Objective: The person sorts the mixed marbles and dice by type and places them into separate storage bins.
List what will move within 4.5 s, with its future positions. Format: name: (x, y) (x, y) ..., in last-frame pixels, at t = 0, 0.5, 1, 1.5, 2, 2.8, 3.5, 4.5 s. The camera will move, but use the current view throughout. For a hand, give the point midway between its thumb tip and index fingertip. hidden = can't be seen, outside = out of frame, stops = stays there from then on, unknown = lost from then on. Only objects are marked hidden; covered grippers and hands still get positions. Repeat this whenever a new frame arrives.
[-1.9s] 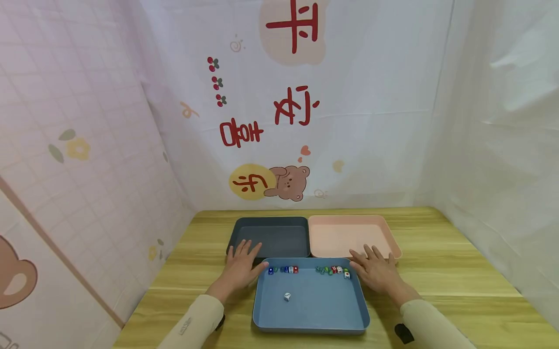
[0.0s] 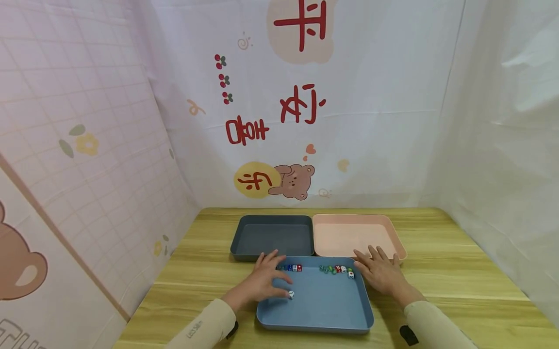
white die: (291, 295) (291, 294) (292, 294) (289, 287) (284, 260) (276, 229) (276, 239) (276, 239)
left hand: (290, 293) (290, 296) (292, 298) (289, 291) (284, 263) (277, 232) (275, 231) (270, 235)

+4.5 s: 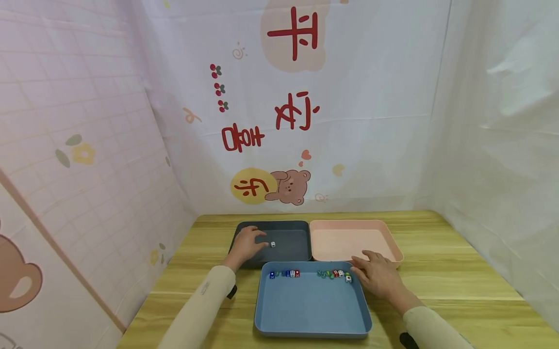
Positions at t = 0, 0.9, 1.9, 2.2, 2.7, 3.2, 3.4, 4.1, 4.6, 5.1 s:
blue die: (272, 275) (272, 275) (272, 275) (272, 275) (272, 276) (273, 276) (272, 276) (272, 268) (266, 251) (262, 237)
left hand: (267, 241) (270, 260) (269, 270) (270, 274) (272, 277) (272, 282) (272, 281) (272, 273) (266, 255) (263, 241)

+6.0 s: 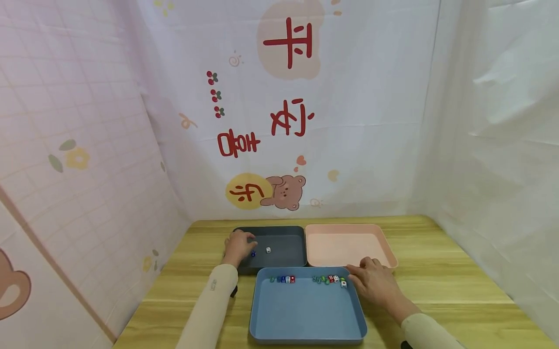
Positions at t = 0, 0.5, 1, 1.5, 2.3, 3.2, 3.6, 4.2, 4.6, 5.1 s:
blue die: (283, 279) (283, 279) (283, 279) (283, 279) (283, 279) (283, 279) (284, 281) (284, 280) (278, 269) (266, 248)
left hand: (256, 243) (255, 243) (260, 243) (273, 256) (281, 279) (283, 285) (283, 286) (283, 285) (278, 274) (267, 254)

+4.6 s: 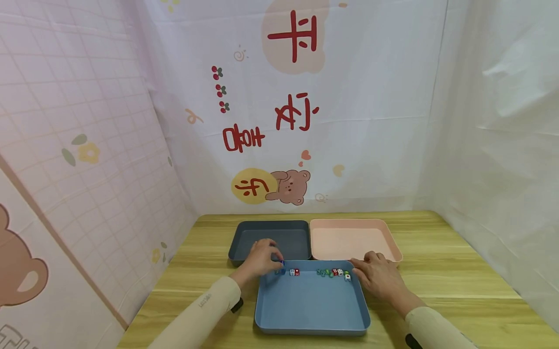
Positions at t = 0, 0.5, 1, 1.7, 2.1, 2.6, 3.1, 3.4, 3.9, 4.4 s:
blue die: (283, 262) (271, 242) (264, 236) (265, 244) stops
left hand: (283, 267) (271, 247) (264, 240) (265, 238) (263, 236) (271, 238) (283, 251) (286, 257) (288, 269) (291, 274)

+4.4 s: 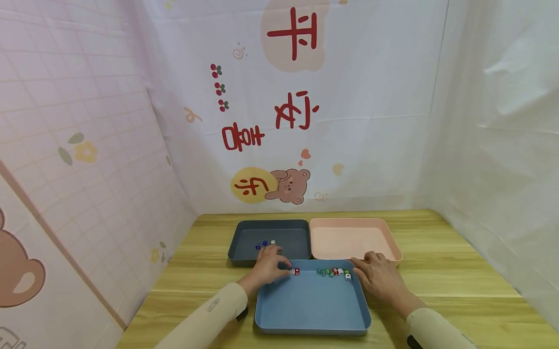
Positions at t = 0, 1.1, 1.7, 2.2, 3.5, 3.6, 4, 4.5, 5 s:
white die: (293, 272) (292, 271) (284, 255) (266, 237) (254, 243) stops
left hand: (291, 274) (291, 275) (284, 259) (265, 241) (249, 239) (249, 239) (251, 235) (263, 236) (277, 242)

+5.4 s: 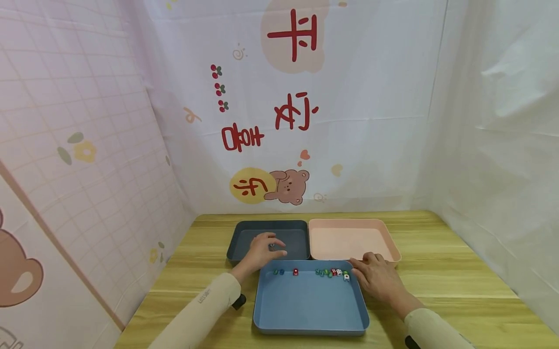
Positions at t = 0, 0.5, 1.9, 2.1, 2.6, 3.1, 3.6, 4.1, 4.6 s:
red die: (295, 272) (295, 272) (297, 275) (297, 275) (295, 266) (284, 252) (265, 241) (261, 244) hidden
left hand: (285, 252) (294, 269) (297, 279) (297, 278) (295, 271) (285, 256) (266, 244) stops

